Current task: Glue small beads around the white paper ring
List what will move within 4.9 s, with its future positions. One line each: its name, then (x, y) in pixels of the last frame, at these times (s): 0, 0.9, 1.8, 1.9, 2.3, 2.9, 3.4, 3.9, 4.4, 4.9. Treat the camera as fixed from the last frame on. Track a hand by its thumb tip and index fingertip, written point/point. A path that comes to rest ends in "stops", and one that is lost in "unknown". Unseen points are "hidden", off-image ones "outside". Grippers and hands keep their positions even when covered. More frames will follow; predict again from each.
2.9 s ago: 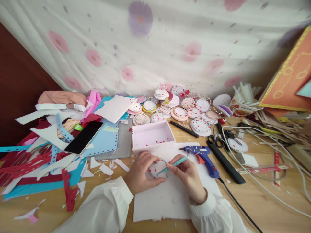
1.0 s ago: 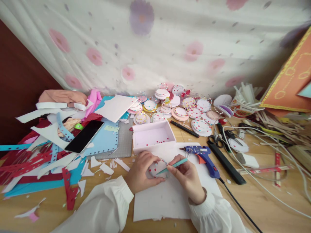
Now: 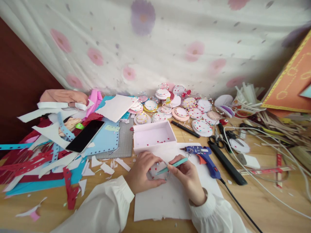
white beaded paper ring: (159, 170) (158, 171) (158, 171) (158, 170) (158, 170) (161, 172) (163, 171) (162, 170) (150, 171) (158, 165)
teal tweezers: (173, 166) (174, 164) (178, 160) (178, 160) (182, 160) (191, 167) (189, 171) (190, 194) (185, 169) (176, 172)
left hand: (166, 184)/(163, 164) (162, 178)/(163, 164) (164, 177)/(160, 163) (163, 175)/(160, 163) (164, 183)/(161, 161) (159, 171)/(163, 164) (163, 168)/(167, 169) (159, 166)/(162, 168) (145, 159)/(146, 160) (153, 153)/(153, 157)
right hand: (169, 165)/(171, 165) (169, 161)/(173, 165) (177, 156)/(180, 160) (177, 155)/(179, 160) (179, 156)/(182, 158) (188, 169)/(187, 165) (183, 171)/(185, 172) (184, 192)/(187, 198) (185, 162)/(185, 170) (176, 160)/(168, 162)

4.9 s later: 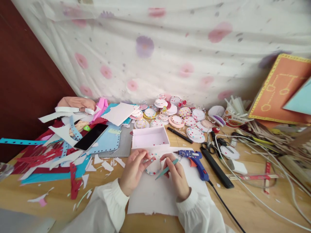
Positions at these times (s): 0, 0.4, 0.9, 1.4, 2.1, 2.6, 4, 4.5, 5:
white beaded paper ring: (153, 164) (148, 164) (152, 172) (154, 169) stops
teal tweezers: (167, 169) (164, 169) (164, 171) (171, 168) (178, 160) (177, 153) (159, 148) (158, 144) (159, 145)
left hand: (148, 151)/(147, 155) (143, 150)/(143, 153) (137, 149)/(137, 151) (100, 159)/(98, 165) (136, 146)/(137, 148) (138, 155)/(141, 159) (138, 156)/(142, 157) stops
right hand: (167, 158)/(161, 161) (163, 157)/(162, 169) (161, 158)/(161, 169) (172, 155)/(170, 167) (179, 156)/(178, 159) (170, 153)/(175, 153) (159, 145)/(157, 148) (159, 142)/(158, 145) (161, 143)/(158, 146)

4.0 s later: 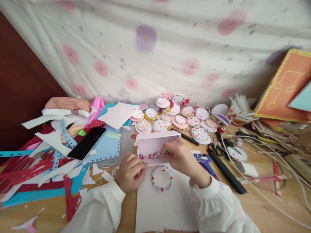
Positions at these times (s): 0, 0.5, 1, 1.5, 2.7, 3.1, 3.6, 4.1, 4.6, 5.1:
teal tweezers: (168, 154) (167, 151) (167, 151) hidden (187, 161) (180, 164) (174, 166) (176, 166) (182, 168) (153, 190)
pink bead box: (157, 148) (158, 147) (158, 147) (157, 146) (155, 141) stops
left hand: (144, 165)/(149, 166) (143, 165)/(148, 166) (143, 166)/(149, 166) (143, 165)/(148, 164) (144, 161)/(149, 158) (157, 163)/(160, 162) (157, 163)/(158, 163) (157, 163)/(159, 163) (158, 164)/(161, 167) (153, 171)/(151, 182)
right hand: (167, 151)/(165, 154) (167, 148)/(166, 152) (168, 149)/(165, 152) (165, 151)/(161, 156) (187, 160)/(192, 163) (179, 164)/(184, 166) (176, 167)/(180, 171) (176, 167)/(180, 170) (186, 171)/(186, 177) (189, 197)/(179, 189)

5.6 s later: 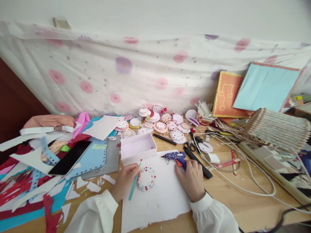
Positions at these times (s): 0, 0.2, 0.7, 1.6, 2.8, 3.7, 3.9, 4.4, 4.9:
teal tweezers: (135, 182) (134, 182) (133, 183) (133, 186) (134, 186) (134, 186) (134, 186) (133, 185) (125, 194)
blue hot glue gun: (178, 158) (183, 152) (168, 153) (165, 156) (167, 156) (167, 157) (167, 157) (173, 153) (169, 154)
left hand: (140, 167)/(137, 177) (140, 168)/(136, 177) (140, 171)/(135, 179) (139, 174)/(137, 182) (140, 174)/(136, 183) (140, 174)/(136, 183) (140, 174)/(137, 182) (139, 171)/(136, 181) (133, 173)/(130, 186)
right hand: (178, 164)/(184, 162) (179, 159)/(188, 154) (166, 160)/(172, 155) (166, 164)/(170, 158) (166, 165)/(170, 158) (167, 164)/(170, 158) (166, 164)/(169, 158) (171, 160)/(177, 153) (171, 162)/(175, 155)

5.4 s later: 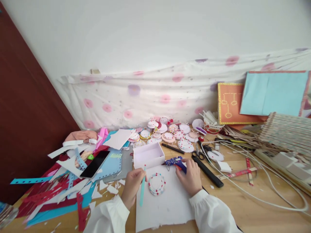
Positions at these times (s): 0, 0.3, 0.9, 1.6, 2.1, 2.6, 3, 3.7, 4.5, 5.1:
teal tweezers: (143, 186) (154, 187) (176, 173) (168, 172) (167, 176) (165, 176) (165, 175) (166, 176) (165, 179) (175, 168)
left hand: (145, 173)/(144, 183) (154, 175)/(153, 184) (153, 177)/(154, 174) (160, 194)/(161, 173) (161, 192)/(161, 176) (161, 192)/(161, 175) (161, 192)/(161, 175) (161, 193)/(161, 175) (161, 192)/(161, 175) (161, 190)/(161, 176)
right hand: (178, 168)/(181, 163) (165, 190)/(161, 186) (171, 171)/(173, 173) (165, 171)/(168, 172) (162, 175)/(164, 176) (161, 174)/(163, 176) (161, 174)/(161, 175) (161, 175)/(162, 176) (160, 180)/(160, 179) (172, 166)/(174, 168)

